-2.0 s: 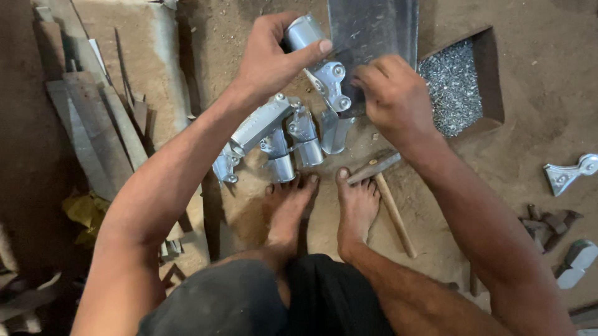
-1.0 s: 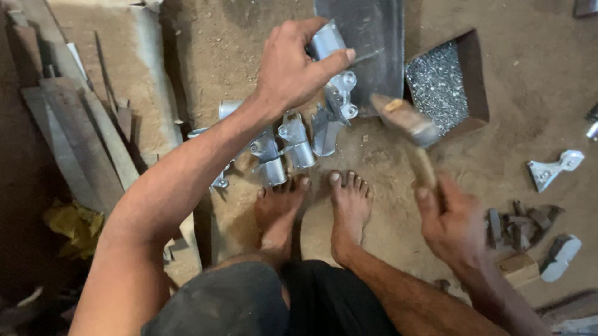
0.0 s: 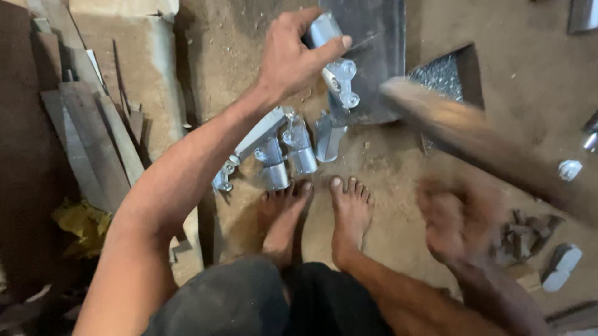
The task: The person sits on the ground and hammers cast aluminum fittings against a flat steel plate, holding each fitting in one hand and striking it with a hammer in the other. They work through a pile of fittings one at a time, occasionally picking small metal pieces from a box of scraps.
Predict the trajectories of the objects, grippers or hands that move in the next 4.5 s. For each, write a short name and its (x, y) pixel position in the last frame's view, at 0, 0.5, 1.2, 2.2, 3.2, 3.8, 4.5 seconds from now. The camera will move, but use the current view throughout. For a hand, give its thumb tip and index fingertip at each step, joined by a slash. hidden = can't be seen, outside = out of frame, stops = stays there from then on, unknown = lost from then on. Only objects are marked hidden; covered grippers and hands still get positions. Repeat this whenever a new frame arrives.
wooden-handled hammer: (467, 140) (411, 138) (425, 118) (377, 194) (377, 194) (379, 188) (417, 140)
silver aluminum fitting: (335, 58) (333, 56) (333, 45) hidden hidden hidden hidden
silver aluminum fitting: (261, 133) (261, 133) (261, 133) (261, 133) (342, 33) (359, 18) (348, 78)
left hand: (346, 38)/(329, 36) (347, 37)/(337, 26) (323, 49)/(320, 43) (269, 28)/outside (308, 23)/(290, 18) (355, 22)/(355, 22) (334, 91)/(337, 85)
right hand: (427, 190)/(425, 186) (411, 174)/(417, 182) (421, 161)/(419, 177) (409, 200)/(407, 193) (378, 134)/(388, 119) (393, 228)/(398, 218) (417, 182)/(423, 181)

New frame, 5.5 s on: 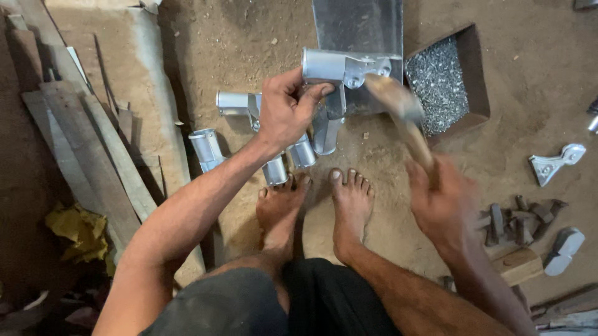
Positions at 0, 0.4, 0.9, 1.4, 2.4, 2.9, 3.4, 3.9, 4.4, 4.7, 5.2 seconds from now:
wooden-handled hammer: (405, 117) (567, 214) (379, 177) (377, 182) (421, 144) (431, 131) (411, 110) (445, 143) (397, 119) (374, 188) (377, 185)
silver aluminum fitting: (344, 68) (339, 55) (335, 53) (323, 51) (328, 64) (327, 64) (326, 63) (326, 63) (325, 61) (334, 36) (324, 31)
left hand: (325, 84)/(329, 75) (321, 72)/(323, 63) (322, 68)/(323, 60) (314, 56)/(313, 55) (311, 78)/(310, 70) (309, 76)/(308, 69) (312, 74)/(307, 67) (310, 74)/(308, 63) (311, 71)/(310, 59) (338, 7)/(327, 2) (344, 2)/(329, 7)
right hand: (414, 170)/(428, 167) (444, 217)/(428, 212) (405, 193)/(405, 191) (400, 118)/(405, 117) (418, 201)/(425, 192) (420, 165)/(430, 167) (420, 170)/(432, 175) (422, 173)/(439, 161) (400, 178)/(410, 180) (411, 188)/(413, 183) (439, 113)/(441, 107)

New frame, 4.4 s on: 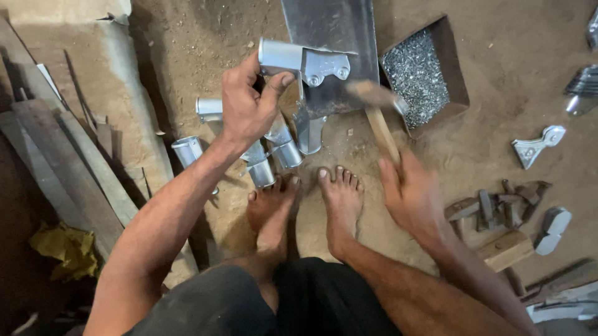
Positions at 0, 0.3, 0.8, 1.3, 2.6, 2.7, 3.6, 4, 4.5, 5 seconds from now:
wooden-handled hammer: (378, 114) (363, 183) (365, 180) (365, 180) (406, 140) (390, 122) (533, 233) (368, 173) (357, 177) (357, 177)
silver aluminum fitting: (302, 62) (309, 36) (297, 31) (294, 37) (306, 51) (305, 50) (304, 49) (304, 48) (295, 72) (295, 71)
left hand: (288, 72)/(287, 61) (309, 7)/(298, 3) (314, 2)/(300, 7) (304, 12)/(289, 10) (310, 34)/(296, 36) (309, 36)/(297, 36) (312, 32)/(300, 29) (315, 31)/(304, 27) (305, 60)/(292, 62) (302, 60)/(292, 60)
right hand: (386, 172)/(397, 173) (399, 181)/(401, 175) (421, 104)/(422, 98) (382, 108)/(383, 98) (407, 177)/(414, 181) (398, 166)/(411, 172) (407, 191)/(404, 185) (398, 183)/(396, 185) (359, 112)/(365, 108) (334, 116)/(339, 90)

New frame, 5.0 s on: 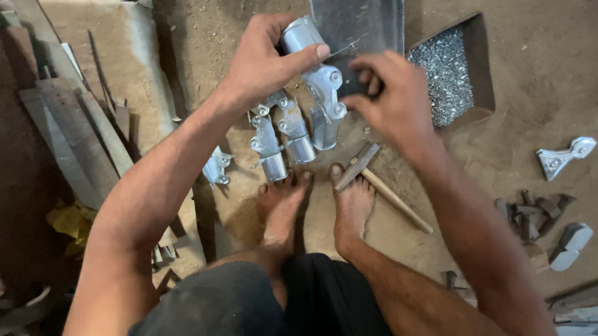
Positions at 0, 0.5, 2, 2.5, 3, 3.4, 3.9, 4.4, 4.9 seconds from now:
wooden-handled hammer: (371, 177) (379, 175) (439, 155) (399, 136) (376, 181) stops
silver aluminum fitting: (316, 63) (332, 69) (332, 47) (329, 46) outside stops
silver aluminum fitting: (270, 102) (270, 102) (270, 102) (270, 102) (270, 102) (254, 97) (323, 40) (337, 43) (330, 44)
left hand: (324, 52)/(313, 52) (345, 55)/(326, 53) (347, 24)/(331, 20) (351, 17)/(332, 22) outside (248, 89)/(229, 88) (309, 32)/(308, 30) (331, 45)/(335, 32) (320, 54)/(321, 49)
right hand: (352, 113)/(360, 86) (396, 214)/(408, 203) (424, 176)/(435, 163) (407, 180)/(417, 182) (431, 123)/(438, 98) (430, 98)/(430, 84) (435, 105)/(437, 91) (490, 78)/(483, 79) (401, 87)/(401, 82)

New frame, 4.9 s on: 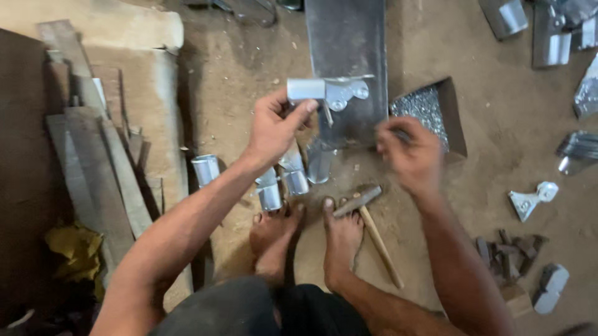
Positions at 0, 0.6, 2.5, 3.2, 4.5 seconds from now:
wooden-handled hammer: (365, 215) (365, 215) (467, 227) (364, 216) (370, 212)
silver aluminum fitting: (326, 92) (337, 101) (339, 101) (328, 101) (327, 110)
left hand: (317, 100)/(318, 96) (324, 108)/(326, 107) (321, 111)/(323, 104) (316, 109)/(317, 102) (310, 119)/(310, 113)
right hand: (386, 131)/(386, 127) (379, 203)/(383, 196) (408, 211)/(423, 216) (413, 215)/(409, 204) (380, 253)/(392, 242)

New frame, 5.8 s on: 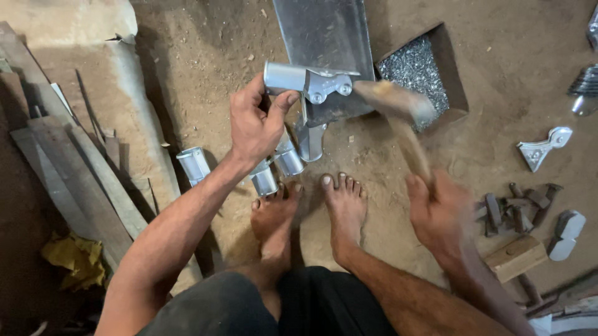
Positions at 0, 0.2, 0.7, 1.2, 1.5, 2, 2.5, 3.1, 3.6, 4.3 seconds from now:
wooden-handled hammer: (400, 119) (411, 132) (462, 169) (375, 180) (366, 188) (366, 188) (366, 184) (368, 116) (419, 153) (408, 154)
silver aluminum fitting: (306, 81) (306, 82) (305, 79) (310, 61) (299, 53) (284, 51) (298, 64) (298, 64) (301, 61) (302, 60)
left hand: (295, 90)/(289, 84) (294, 92)/(289, 84) (291, 88)/(288, 79) (298, 46)/(294, 47) (298, 28)/(287, 23) (288, 29)/(273, 32) (303, 48)/(287, 49) (303, 50)/(286, 54) (305, 50)/(289, 51) (307, 48)/(290, 48)
right hand: (408, 175)/(416, 181) (405, 176)/(411, 183) (412, 187)/(425, 183) (400, 200)/(395, 201) (397, 187)/(397, 178) (344, 117)/(341, 102) (379, 214)/(388, 200) (398, 176)/(407, 180) (408, 183)/(410, 181) (412, 180)/(422, 172)

